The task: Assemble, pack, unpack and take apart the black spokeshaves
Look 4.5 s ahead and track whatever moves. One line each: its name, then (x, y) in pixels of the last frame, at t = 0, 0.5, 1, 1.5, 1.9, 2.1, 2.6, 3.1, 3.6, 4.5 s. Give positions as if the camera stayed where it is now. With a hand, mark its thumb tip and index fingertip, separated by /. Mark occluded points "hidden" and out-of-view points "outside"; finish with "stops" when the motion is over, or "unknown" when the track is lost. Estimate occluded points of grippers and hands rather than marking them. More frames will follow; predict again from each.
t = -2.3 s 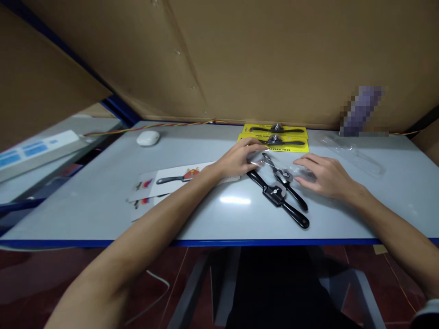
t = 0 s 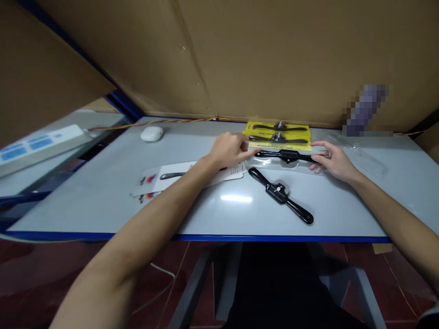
yellow and white backing card: (187, 175) (195, 173) (201, 166) (205, 157) (199, 155) (204, 157) (206, 158) (209, 158) (230, 162) (268, 159)
left hand: (259, 148)/(243, 152) (238, 158)/(225, 154) (237, 153)/(226, 147) (223, 122)/(225, 129) (246, 150)/(239, 138) (249, 157)/(245, 145) (248, 158)/(249, 147) (254, 155)/(254, 145) (265, 149)/(267, 142) (322, 150)/(325, 145)
right hand: (307, 157)/(309, 147) (309, 158)/(309, 146) (314, 151)/(314, 144) (316, 149)/(314, 146) (322, 145)/(316, 144) (322, 146)/(317, 144) (320, 147)/(315, 143) (320, 149)/(316, 145) (315, 151)/(311, 148) (297, 163)/(291, 157)

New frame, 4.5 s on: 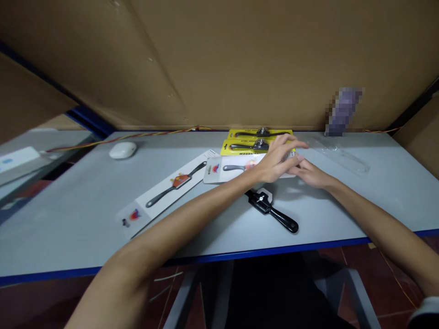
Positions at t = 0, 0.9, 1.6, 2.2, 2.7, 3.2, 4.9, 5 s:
black spokeshave: hidden (262, 162) (264, 160) (259, 160) (252, 165) stops
black spokeshave: (261, 202) (261, 202) (261, 202) (261, 202) (266, 213) (274, 187) (278, 159) (283, 158)
clear plastic blister shell: (340, 154) (340, 154) (340, 154) (325, 146) (323, 143) (272, 157) (258, 153) (271, 160)
yellow and white backing card: (248, 168) (256, 166) (262, 164) (264, 165) (258, 165) stops
left hand: (302, 154)/(308, 149) (215, 146)/(218, 149) (244, 169)/(247, 155) (250, 178)/(260, 166) (261, 199)/(265, 195) (263, 184)/(258, 186) (214, 148)/(216, 142) (201, 141)/(202, 142)
right hand: (281, 169)/(276, 163) (303, 164)/(284, 155) (296, 170)/(292, 153) (333, 137)/(336, 130) (321, 143)/(327, 134) (290, 172)/(291, 139) (284, 176)/(289, 182) (285, 175)/(291, 180)

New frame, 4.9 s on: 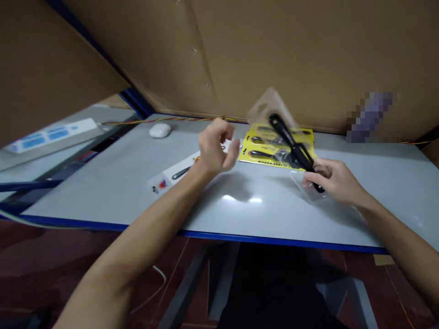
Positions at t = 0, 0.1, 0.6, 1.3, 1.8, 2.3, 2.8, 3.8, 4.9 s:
black spokeshave: (300, 155) (305, 154) (309, 176) (309, 174) (309, 173) (309, 173) (307, 175) (294, 180) (279, 179)
clear plastic blister shell: (288, 144) (299, 153) (308, 179) (305, 181) (303, 179) (304, 180) (304, 182) (294, 188) (283, 189)
yellow and white backing card: (187, 169) (203, 162) (193, 161) (226, 167) (222, 165) (222, 170) (222, 174) (233, 180) (217, 170)
left hand: (239, 138)/(241, 132) (227, 130)/(227, 131) (231, 137)/(223, 133) (267, 156)/(259, 157) (261, 150)/(254, 152) (264, 157)/(258, 162) (265, 160)/(258, 166) (284, 168)/(281, 167) (276, 160)/(277, 157)
right hand: (302, 173)/(306, 179) (304, 172)/(307, 178) (322, 175)/(316, 173) (311, 164)/(310, 172) (312, 161)/(312, 170) (312, 161)/(314, 172) (312, 161)/(313, 171) (297, 170)/(295, 171) (293, 183)/(285, 168)

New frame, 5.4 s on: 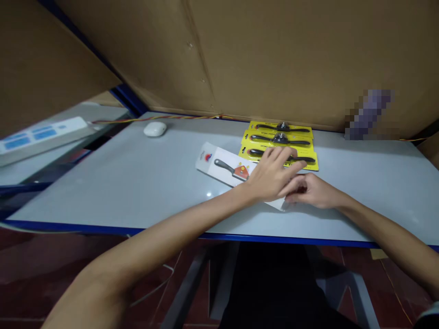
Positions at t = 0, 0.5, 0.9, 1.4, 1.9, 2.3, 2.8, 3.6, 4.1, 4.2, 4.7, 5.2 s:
black spokeshave: (296, 189) (285, 175) (277, 165) (281, 174) (280, 171) (278, 171) (275, 179) (282, 175) (280, 177) (283, 176) (288, 180) (294, 171)
clear plastic blister shell: (288, 201) (281, 180) (277, 167) (281, 175) (281, 172) (279, 173) (276, 180) (282, 176) (280, 177) (282, 177) (286, 180) (292, 171)
yellow and white backing card: (241, 175) (252, 173) (276, 170) (279, 179) (276, 176) (275, 176) (273, 182) (278, 180) (275, 179) (275, 179) (279, 179) (284, 169)
left hand: (301, 178)/(303, 167) (301, 183)/(308, 177) (263, 138)/(264, 145) (276, 161)/(273, 166) (251, 140)/(251, 149) (247, 143)/(241, 152) (247, 141)/(239, 153) (245, 146)/(229, 165) (252, 153)/(232, 165) (255, 153)/(235, 168) (256, 145)/(243, 162) (261, 154)/(264, 145)
right hand: (282, 201)/(283, 199) (293, 185)/(288, 184) (308, 183)/(300, 178) (298, 180)/(299, 177) (303, 178)/(308, 179) (300, 180)/(307, 179) (294, 191)/(293, 189) (299, 183)/(302, 185) (290, 186)/(282, 169) (287, 187)/(278, 167) (289, 185)/(284, 173) (295, 178)/(292, 165)

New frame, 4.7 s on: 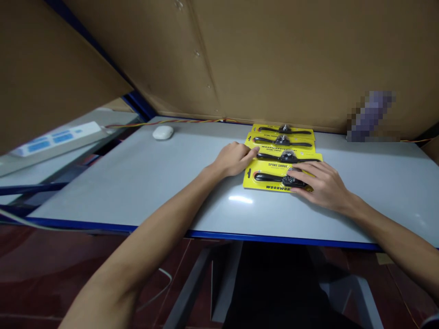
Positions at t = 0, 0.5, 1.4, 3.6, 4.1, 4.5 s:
black spokeshave: (291, 181) (296, 172) (301, 171) (295, 177) (293, 181) (293, 181)
clear plastic blister shell: (289, 181) (297, 172) (303, 172) (296, 182) (345, 154) (377, 160)
yellow and white backing card: (282, 180) (287, 170) (290, 168) (225, 150) (208, 144) (208, 144)
left hand: (259, 147)/(247, 164) (264, 156)/(267, 147) (256, 159)/(261, 149) (202, 137)/(200, 130) (256, 148)/(258, 144) (261, 156)/(261, 154)
right hand: (291, 186)/(286, 174) (297, 179)/(294, 167) (299, 178)/(296, 166) (297, 180)/(295, 167) (347, 156)/(347, 156) (329, 156)/(323, 148)

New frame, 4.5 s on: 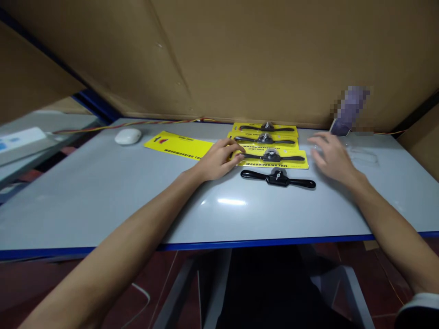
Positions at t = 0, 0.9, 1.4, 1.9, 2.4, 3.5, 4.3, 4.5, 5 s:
black spokeshave: (272, 156) (272, 157) (276, 153) (275, 147) (275, 148) (276, 152) (278, 152) (279, 152) (291, 152)
clear plastic blister shell: (272, 156) (272, 157) (276, 153) (275, 146) (275, 148) (276, 152) (278, 152) (279, 152) (289, 152)
yellow and white backing card: (270, 160) (269, 161) (271, 155) (271, 148) (269, 149) (269, 153) (270, 153) (271, 153) (280, 156)
left hand: (243, 156)/(245, 154) (244, 161)/(245, 152) (230, 144)/(234, 145) (226, 147)/(230, 152) (226, 142)/(228, 149) (228, 146)/(229, 152) (231, 151)/(236, 154) (231, 150)/(237, 154) (253, 160)/(252, 163)
right hand: (313, 151)/(306, 144) (295, 164)/(290, 160) (303, 153)/(298, 153) (306, 151)/(301, 144) (304, 153)/(299, 149) (302, 156)/(295, 153) (303, 155)/(295, 150) (303, 156)/(295, 150) (297, 159)/(292, 140)

